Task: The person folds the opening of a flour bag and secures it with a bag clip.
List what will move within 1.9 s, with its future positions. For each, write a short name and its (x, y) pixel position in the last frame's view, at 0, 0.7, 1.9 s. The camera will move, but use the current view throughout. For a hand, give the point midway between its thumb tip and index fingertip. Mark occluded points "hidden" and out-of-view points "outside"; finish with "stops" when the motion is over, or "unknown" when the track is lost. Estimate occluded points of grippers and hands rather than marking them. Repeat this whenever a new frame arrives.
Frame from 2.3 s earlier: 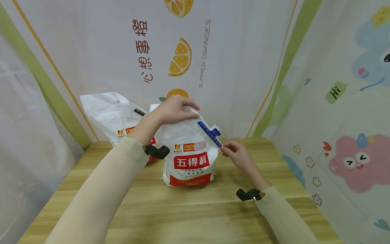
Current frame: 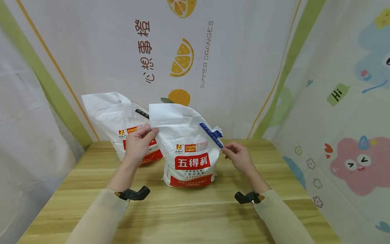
left hand: (155, 129) (157, 142) unknown

